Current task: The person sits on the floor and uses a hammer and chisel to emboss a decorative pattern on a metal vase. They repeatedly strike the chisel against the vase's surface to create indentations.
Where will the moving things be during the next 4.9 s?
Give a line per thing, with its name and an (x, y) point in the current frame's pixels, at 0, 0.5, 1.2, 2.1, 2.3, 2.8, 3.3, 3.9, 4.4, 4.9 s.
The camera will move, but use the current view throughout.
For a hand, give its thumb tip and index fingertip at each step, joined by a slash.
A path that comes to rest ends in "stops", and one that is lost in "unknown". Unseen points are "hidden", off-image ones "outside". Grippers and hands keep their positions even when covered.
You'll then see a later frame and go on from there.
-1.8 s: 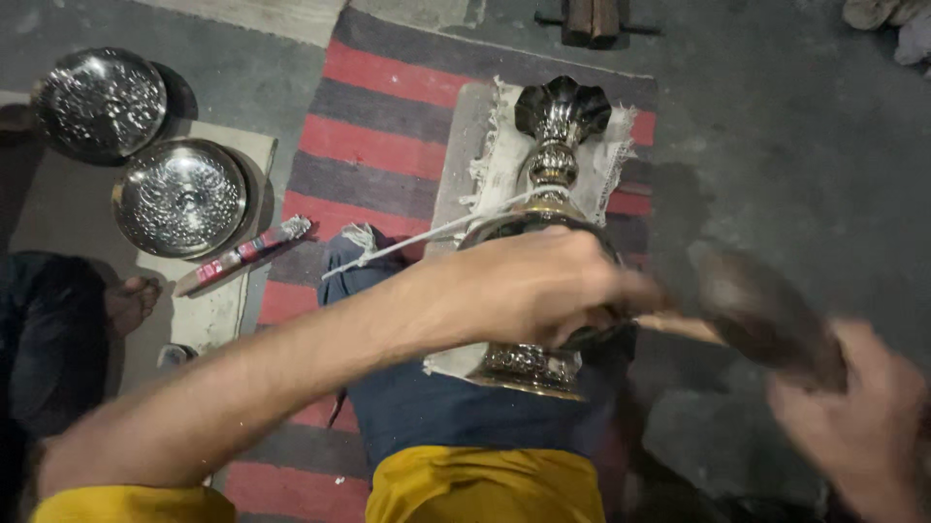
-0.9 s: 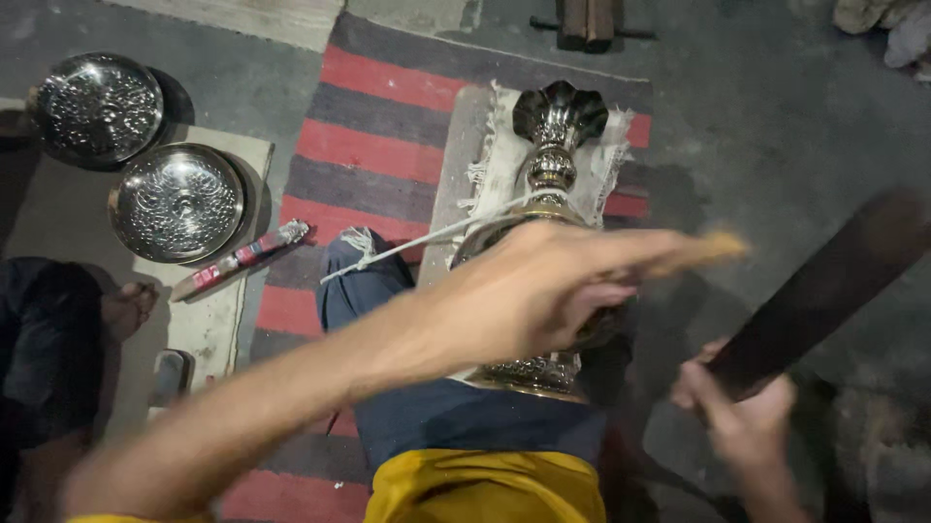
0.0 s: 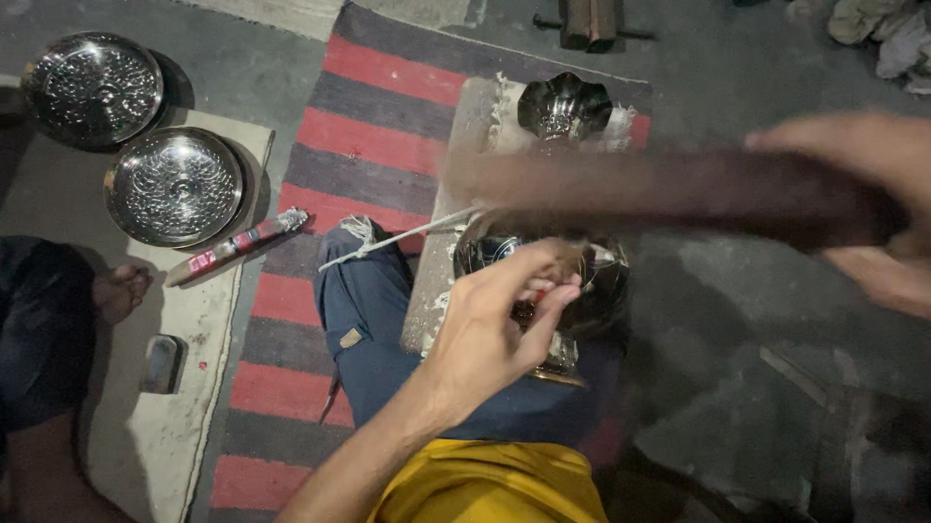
wooden-handled chisel: (550, 276) (591, 263) (647, 301) (637, 373) (717, 301) (601, 265) (560, 279) (586, 292) (608, 303) (629, 363)
dark wooden mallet bar: (684, 189) (726, 145) (753, 289) (765, 455) (811, 367) (889, 240) (669, 236) (693, 253) (747, 315) (822, 464)
left hand: (572, 290)/(570, 242) (579, 295)/(584, 261) (597, 307)/(644, 283) (600, 339)/(668, 366) (620, 299)/(699, 289) (579, 296)/(607, 245) (568, 299)/(575, 265) (579, 304)/(603, 275) (578, 315)/(626, 292) (585, 337)/(641, 356)
right hand: (802, 252)/(760, 162) (805, 278)/(781, 190) (777, 353)/(808, 312) (677, 385)/(710, 399) (669, 371)/(698, 363) (777, 293)/(779, 265) (795, 266)/(783, 204) (787, 303)/(800, 264) (774, 359)/(804, 347) (699, 378)/(758, 387)

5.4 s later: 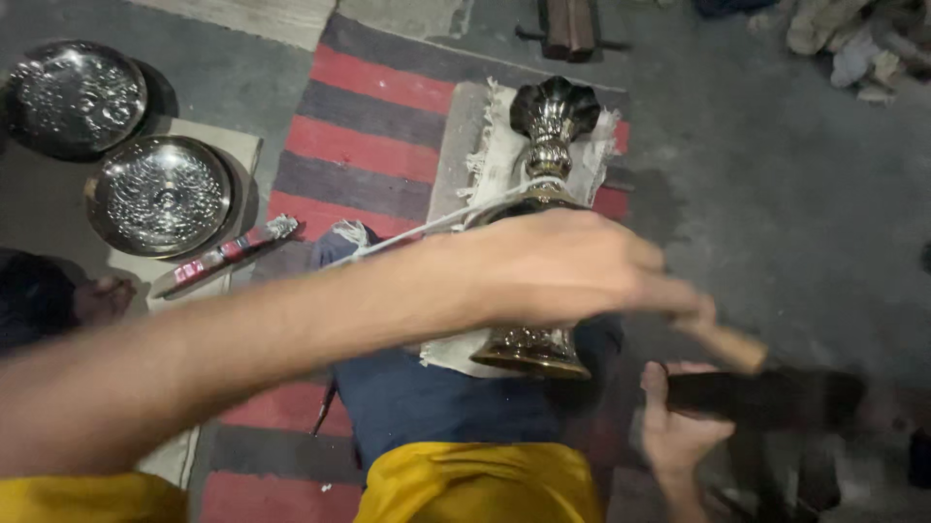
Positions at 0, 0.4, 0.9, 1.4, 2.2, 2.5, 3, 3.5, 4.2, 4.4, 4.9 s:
wooden-handled chisel: (698, 328) (601, 256) (564, 262) (530, 268) (536, 275) (538, 277) (500, 279) (488, 235) (602, 259) (602, 268) (631, 302)
dark wooden mallet bar: (786, 401) (859, 281) (713, 252) (630, 192) (647, 255) (656, 220) (622, 239) (689, 229) (768, 216) (724, 261) (791, 316)
left hand: (611, 305)/(683, 311) (579, 290)/(607, 238) (578, 291)/(615, 251) (551, 291)/(544, 261) (533, 298)/(552, 269) (539, 296)/(545, 266) (499, 291)/(483, 274) (505, 276)/(493, 213) (574, 285)/(608, 241) (575, 290)/(611, 254) (582, 301)/(640, 289)
right hand: (655, 362)/(676, 368) (756, 326)/(770, 296) (799, 311)/(817, 233) (775, 266)/(752, 208) (762, 286)/(761, 246) (781, 289)/(767, 207) (677, 303)/(689, 263) (638, 390)/(670, 383) (709, 295)/(751, 283) (722, 289)/(769, 272) (688, 329)/(715, 325)

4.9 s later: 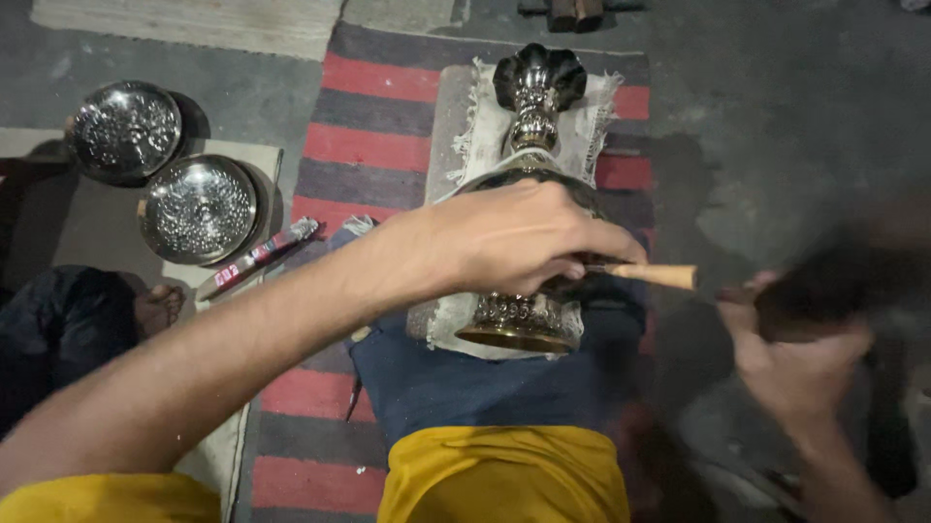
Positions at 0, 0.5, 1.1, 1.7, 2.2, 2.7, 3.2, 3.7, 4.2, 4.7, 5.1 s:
wooden-handled chisel: (633, 272) (606, 250) (609, 255) (611, 261) (622, 296) (623, 340) (626, 283) (611, 260) (596, 236) (634, 280) (636, 323)
dark wooden mallet bar: (836, 276) (758, 207) (603, 193) (843, 176) (728, 311) (714, 404) (843, 308) (677, 219) (829, 89) (863, 326) (827, 399)
left hand: (582, 275)/(641, 257) (562, 268)/(599, 238) (530, 267)/(518, 239) (572, 275)/(623, 245) (583, 293)/(635, 288) (601, 323)/(626, 328) (571, 276)/(618, 270) (537, 284)/(547, 250) (572, 263)/(608, 218) (580, 274)/(643, 264) (595, 303)/(628, 309)
right hand: (718, 299)/(749, 293) (770, 254)/(785, 235) (780, 214)/(756, 156) (728, 282)/(746, 282) (708, 313)/(730, 316) (668, 348)/(689, 358) (733, 310)/(757, 304) (801, 241)/(799, 194) (769, 233)/(785, 205) (782, 304)/(816, 297) (708, 345)/(741, 351)

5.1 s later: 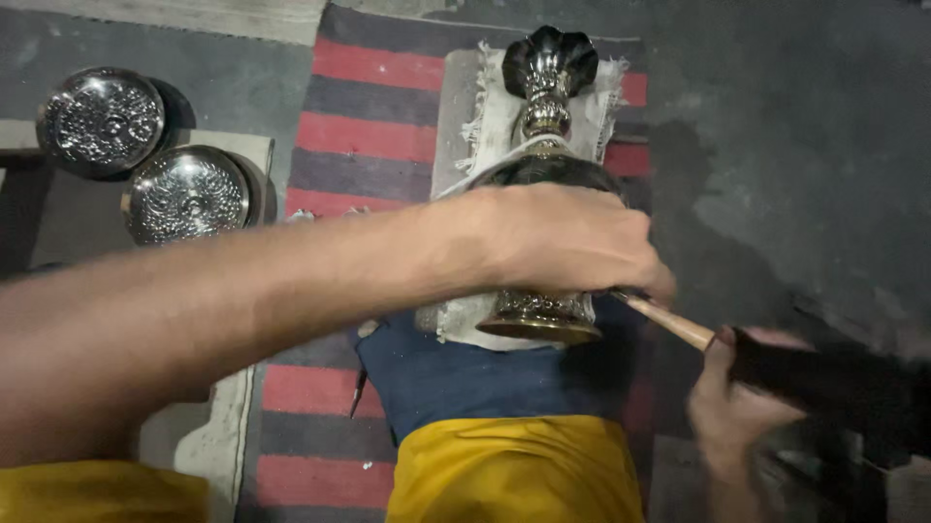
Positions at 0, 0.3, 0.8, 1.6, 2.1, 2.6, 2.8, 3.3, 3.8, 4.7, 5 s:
wooden-handled chisel: (652, 312) (638, 334) (645, 283) (561, 255) (440, 186) (398, 168) (396, 176) (622, 182) (655, 212) (629, 211) (566, 216)
dark wooden mallet bar: (829, 381) (705, 375) (874, 341) (908, 72) (817, 119) (757, 204) (753, 205) (815, 241) (835, 202) (871, 133) (684, 176)
ornate metal vase: (544, 189) (544, 189) (544, 189) (544, 189) (544, 189) (543, 181) (544, 183) (547, 169) stops
left hand: (610, 293)/(643, 298) (612, 314)/(654, 333) (595, 270)/(649, 270) (554, 272)/(567, 244) (492, 197)/(461, 176) (431, 165)/(390, 152) (430, 172)/(391, 157) (579, 231)/(625, 161) (569, 226)/(656, 191) (572, 233)/(622, 190) (567, 238)/(569, 206)
right hand: (712, 331)/(744, 336) (681, 338)/(703, 345) (817, 317)/(851, 314) (796, 206)/(812, 162) (730, 225)/(733, 200) (662, 267)/(661, 261) (657, 283)/(664, 272) (730, 320)/(736, 298) (809, 263)/(815, 267) (829, 215)/(844, 218) (821, 158)/(841, 155)

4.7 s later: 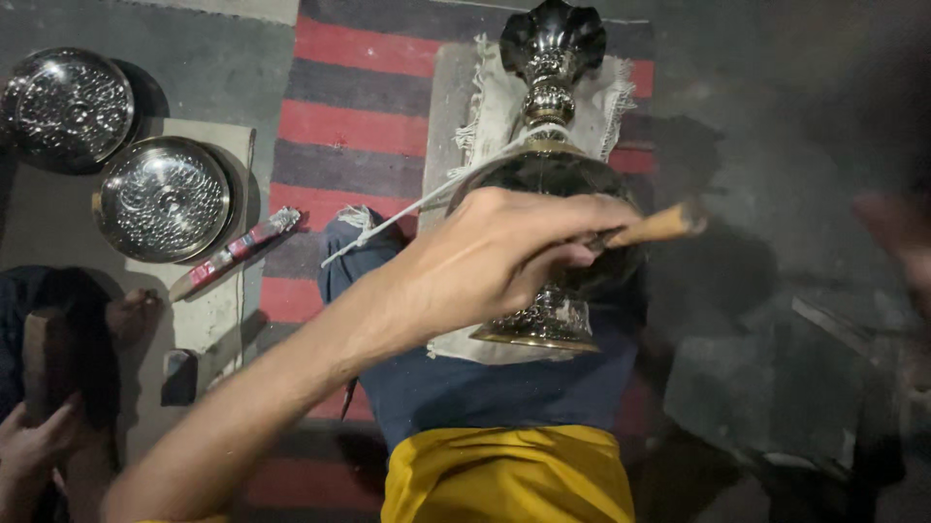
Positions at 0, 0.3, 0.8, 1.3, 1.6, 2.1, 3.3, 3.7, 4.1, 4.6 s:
wooden-handled chisel: (633, 234) (564, 236) (614, 246) (667, 257) (672, 292) (675, 320) hidden (652, 265) (654, 287) (668, 327)
dark wooden mallet bar: (890, 138) (689, 176) (683, 175) (909, 285) (799, 319) (845, 380) (654, 177) (864, 273) (778, 270) (835, 395)
left hand: (570, 253)/(627, 212) (565, 259)/(568, 225) (566, 249)/(572, 208) (567, 272)/(681, 236) (607, 283)/(676, 277) (626, 292)/(680, 310) (549, 265)/(539, 239) (607, 273)/(652, 234) (586, 277)/(660, 260) (626, 292)/(681, 313)
right hand: (838, 224)/(854, 225) (836, 164)/(856, 161) (816, 194)/(829, 200) (809, 293)/(825, 276) (778, 317)/(821, 303) (728, 338)/(763, 343) (795, 158)/(828, 148) (762, 257)/(776, 255) (792, 302)/(819, 306) (722, 319)/(754, 326)

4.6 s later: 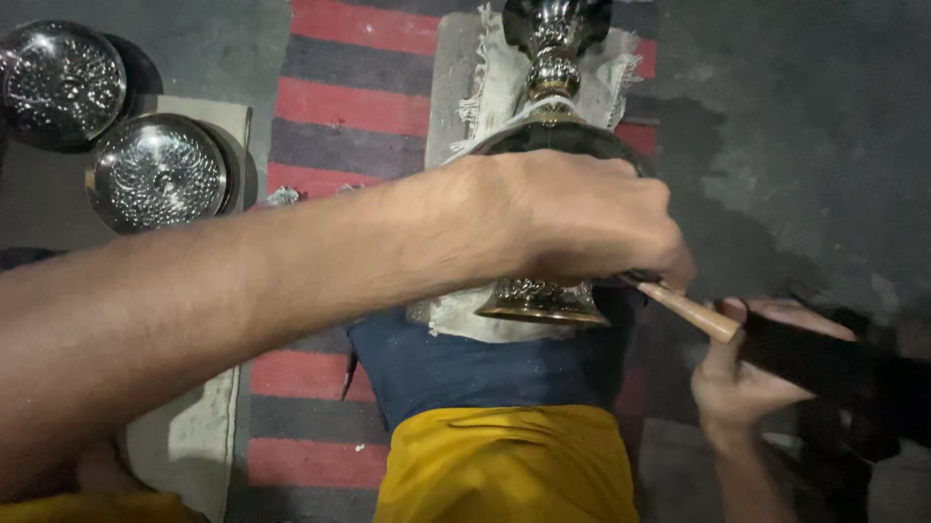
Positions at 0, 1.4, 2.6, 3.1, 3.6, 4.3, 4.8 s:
wooden-handled chisel: (672, 301) hidden (621, 238) (604, 232) (590, 228) (552, 193) (552, 213)
dark wooden mallet bar: (836, 370) (588, 197) (930, 181) (648, 217) (830, 124) (915, 95) (612, 89)
left hand: (630, 266)/(685, 287) (542, 252)/(535, 226) (565, 250)/(617, 223) (546, 268)/(553, 230) (558, 264)/(565, 238) (564, 225)/(559, 173) (565, 234)/(549, 203)
right hand: (724, 297)/(756, 304) (781, 199)/(747, 129) (781, 241)/(807, 214) (787, 222)/(800, 160) (792, 251)/(804, 188) (792, 198)/(814, 188) (809, 167)/(784, 111)

